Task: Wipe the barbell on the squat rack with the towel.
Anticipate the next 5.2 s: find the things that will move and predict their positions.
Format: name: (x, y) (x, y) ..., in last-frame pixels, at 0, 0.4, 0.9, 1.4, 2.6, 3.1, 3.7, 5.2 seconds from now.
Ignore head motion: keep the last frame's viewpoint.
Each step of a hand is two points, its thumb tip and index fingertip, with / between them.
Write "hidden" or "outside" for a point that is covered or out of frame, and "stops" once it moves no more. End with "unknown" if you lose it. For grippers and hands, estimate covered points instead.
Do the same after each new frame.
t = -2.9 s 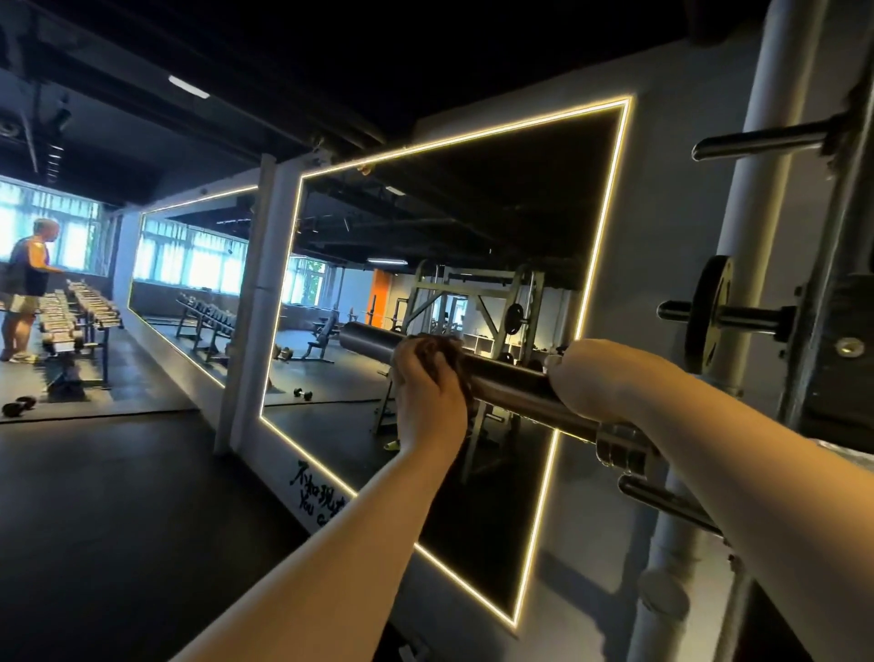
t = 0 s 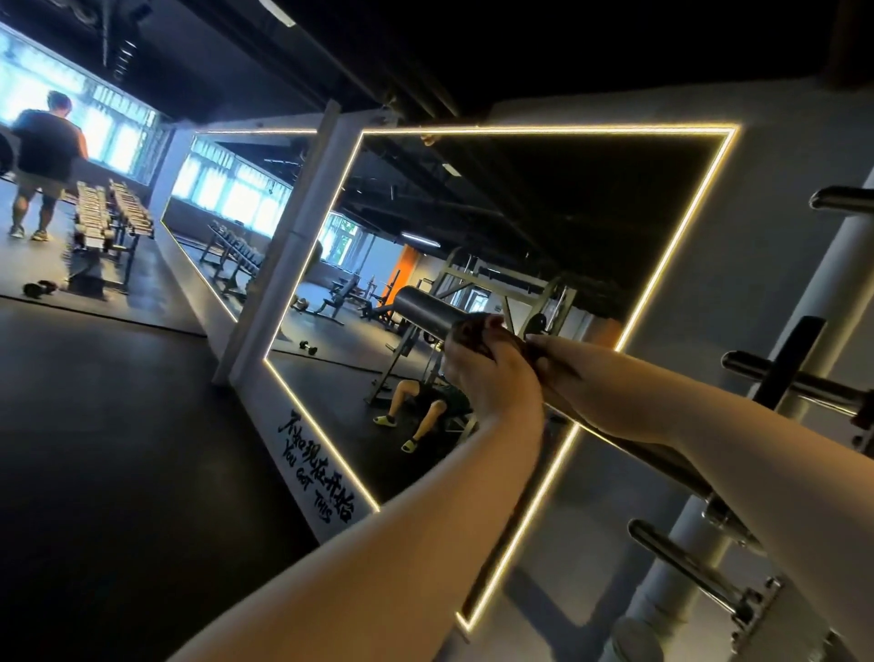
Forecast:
small reddish-brown towel: (485, 336) (479, 338) (438, 325) (444, 327) (507, 374) (563, 418) (636, 384) outside
left hand: (490, 308)/(467, 327) (483, 331)/(453, 329) (451, 329)/(440, 324) (460, 325)/(440, 318) (533, 370)/(488, 376) (576, 430)/(543, 414) (627, 388)/(631, 368) outside
right hand: (531, 363)/(514, 358) (525, 354)/(509, 333) (528, 355)/(514, 325) (526, 355)/(511, 323) (531, 354)/(519, 335) (653, 405)/(628, 390) (799, 464)/(771, 477) outside

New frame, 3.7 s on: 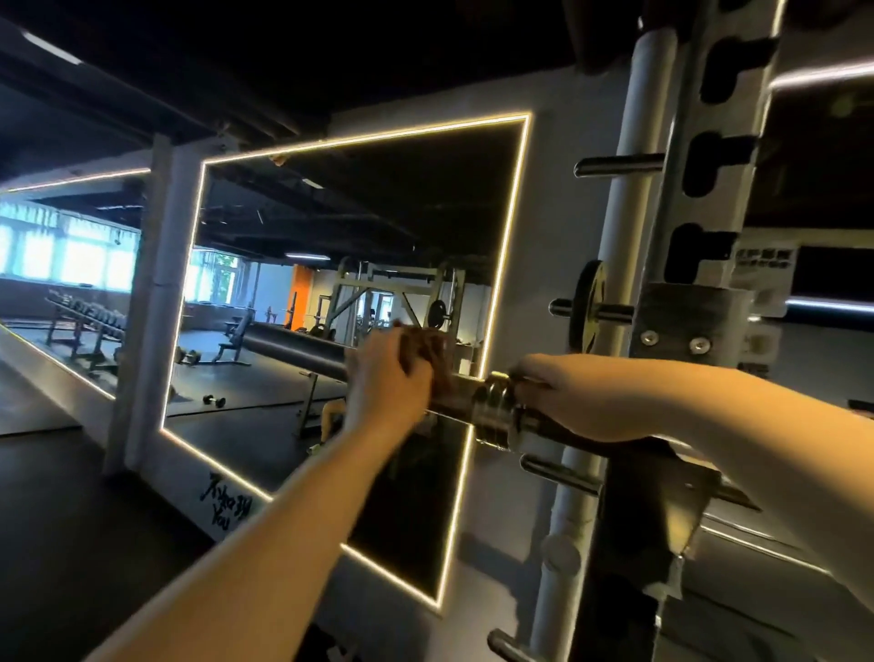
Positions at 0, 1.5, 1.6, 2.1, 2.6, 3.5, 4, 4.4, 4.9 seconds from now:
small reddish-brown towel: (429, 358) (624, 406) (653, 408) (714, 443) (780, 454) outside outside outside outside
left hand: (423, 363)/(423, 347) (635, 349)/(644, 339) (651, 353)/(659, 345) (656, 402)/(682, 420) (692, 402)/(697, 435) (753, 452)/(723, 473) (819, 466)/(778, 500) outside outside
right hand: (512, 384)/(508, 397) (654, 384)/(636, 393) (681, 387)/(674, 406) (740, 425)/(757, 444) (802, 441)/(814, 414) outside outside outside outside

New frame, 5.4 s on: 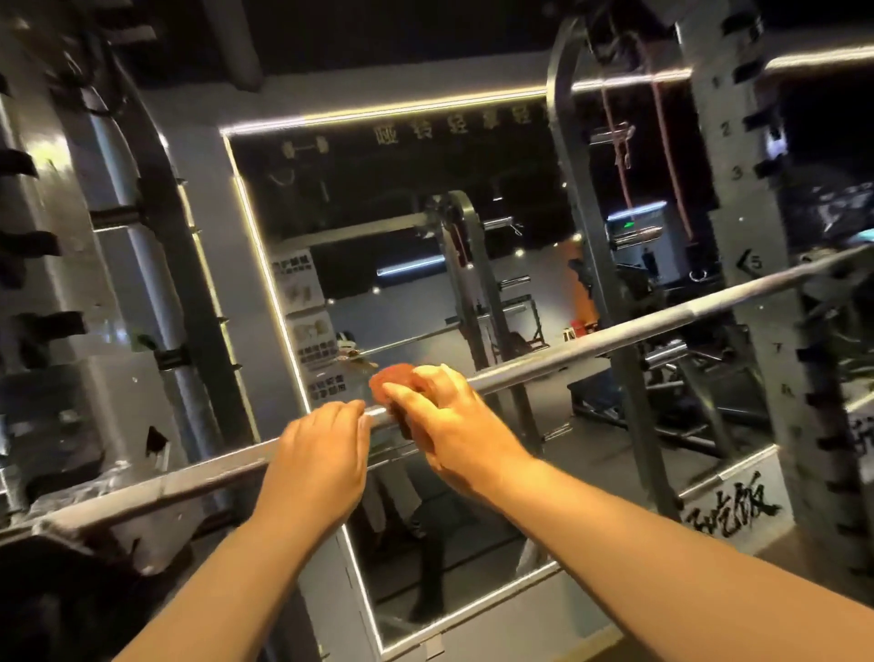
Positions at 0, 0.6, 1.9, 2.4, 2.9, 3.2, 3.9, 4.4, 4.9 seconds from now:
small reddish-brown towel: (393, 386) (504, 352) (692, 295) (752, 280) (785, 277) (816, 267) (781, 288) (815, 270) (813, 276)
left hand: (365, 413)/(366, 416) (486, 376)/(485, 389) (609, 331)/(590, 331) (700, 306)/(680, 305) (755, 282)/(737, 275) (749, 285)/(735, 274) (764, 284)/(759, 266) (784, 275)/(780, 258) (783, 276)/(754, 267)
right hand: (422, 436)/(396, 384) (524, 389)/(506, 351) (705, 300)/(677, 288) (752, 305)/(756, 269) (809, 276)/(801, 283) (817, 264)/(841, 260) (815, 274)/(793, 279) (833, 264)/(835, 266) (835, 266)/(816, 269)

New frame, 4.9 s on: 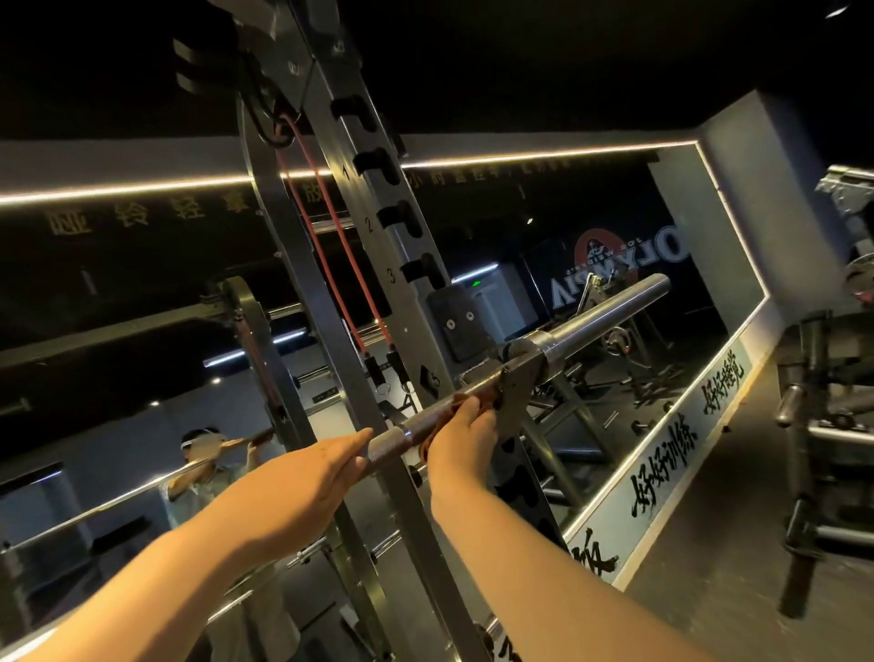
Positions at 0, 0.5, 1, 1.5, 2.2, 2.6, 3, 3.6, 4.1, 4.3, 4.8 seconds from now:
small reddish-brown towel: (457, 412) (465, 407) (462, 414) (457, 413) (453, 410) (457, 409) (462, 409) (468, 407) (453, 411) (440, 414) (428, 425)
left hand: (360, 454)/(370, 419) (360, 446)/(372, 413) (364, 452)/(375, 416) (365, 451)/(375, 414) (294, 493)/(307, 464) (299, 487)/(314, 461) unknown
right hand: (470, 400)/(466, 398) (485, 393)/(473, 400) (488, 391)/(475, 397) (475, 396)/(464, 403) (468, 397)/(471, 401) unknown

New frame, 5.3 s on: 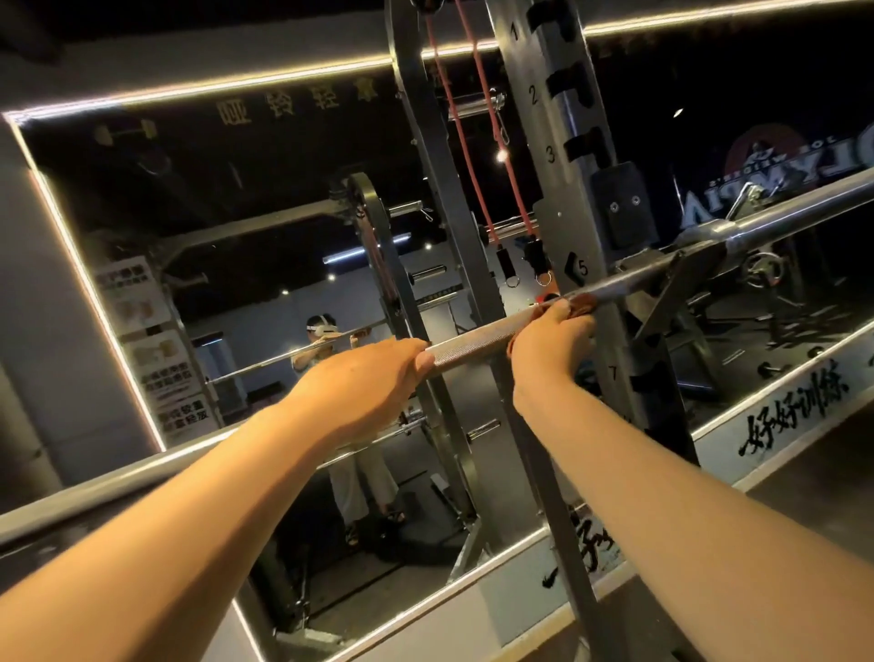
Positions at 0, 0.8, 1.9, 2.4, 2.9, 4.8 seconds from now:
small reddish-brown towel: (557, 310) (536, 320) hidden hidden (542, 318) (462, 351)
left hand: (438, 350)/(427, 369) (413, 356)/(413, 365) (466, 336)/(457, 346) (463, 342)/(455, 346) (398, 367)/(403, 350) (216, 439)/(240, 413)
right hand: (564, 305)/(563, 309) (523, 318)/(529, 325) unknown

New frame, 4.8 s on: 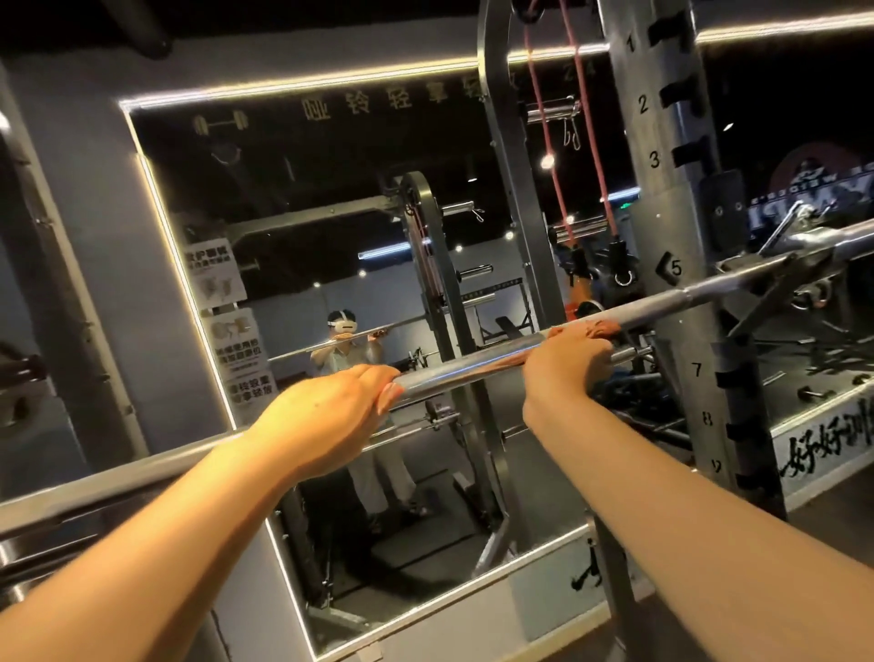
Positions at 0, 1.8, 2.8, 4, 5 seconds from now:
small reddish-brown towel: (584, 330) (357, 407) (539, 343) (465, 362) (537, 350)
left hand: (404, 381)/(403, 366) (275, 422)/(291, 402) (320, 398)/(326, 402) (403, 386)/(404, 357) (335, 401)/(336, 381)
right hand: (568, 339)/(584, 335) (366, 395)/(362, 397) (550, 335)/(525, 344) (442, 378)/(486, 355) (459, 337)/(455, 352)

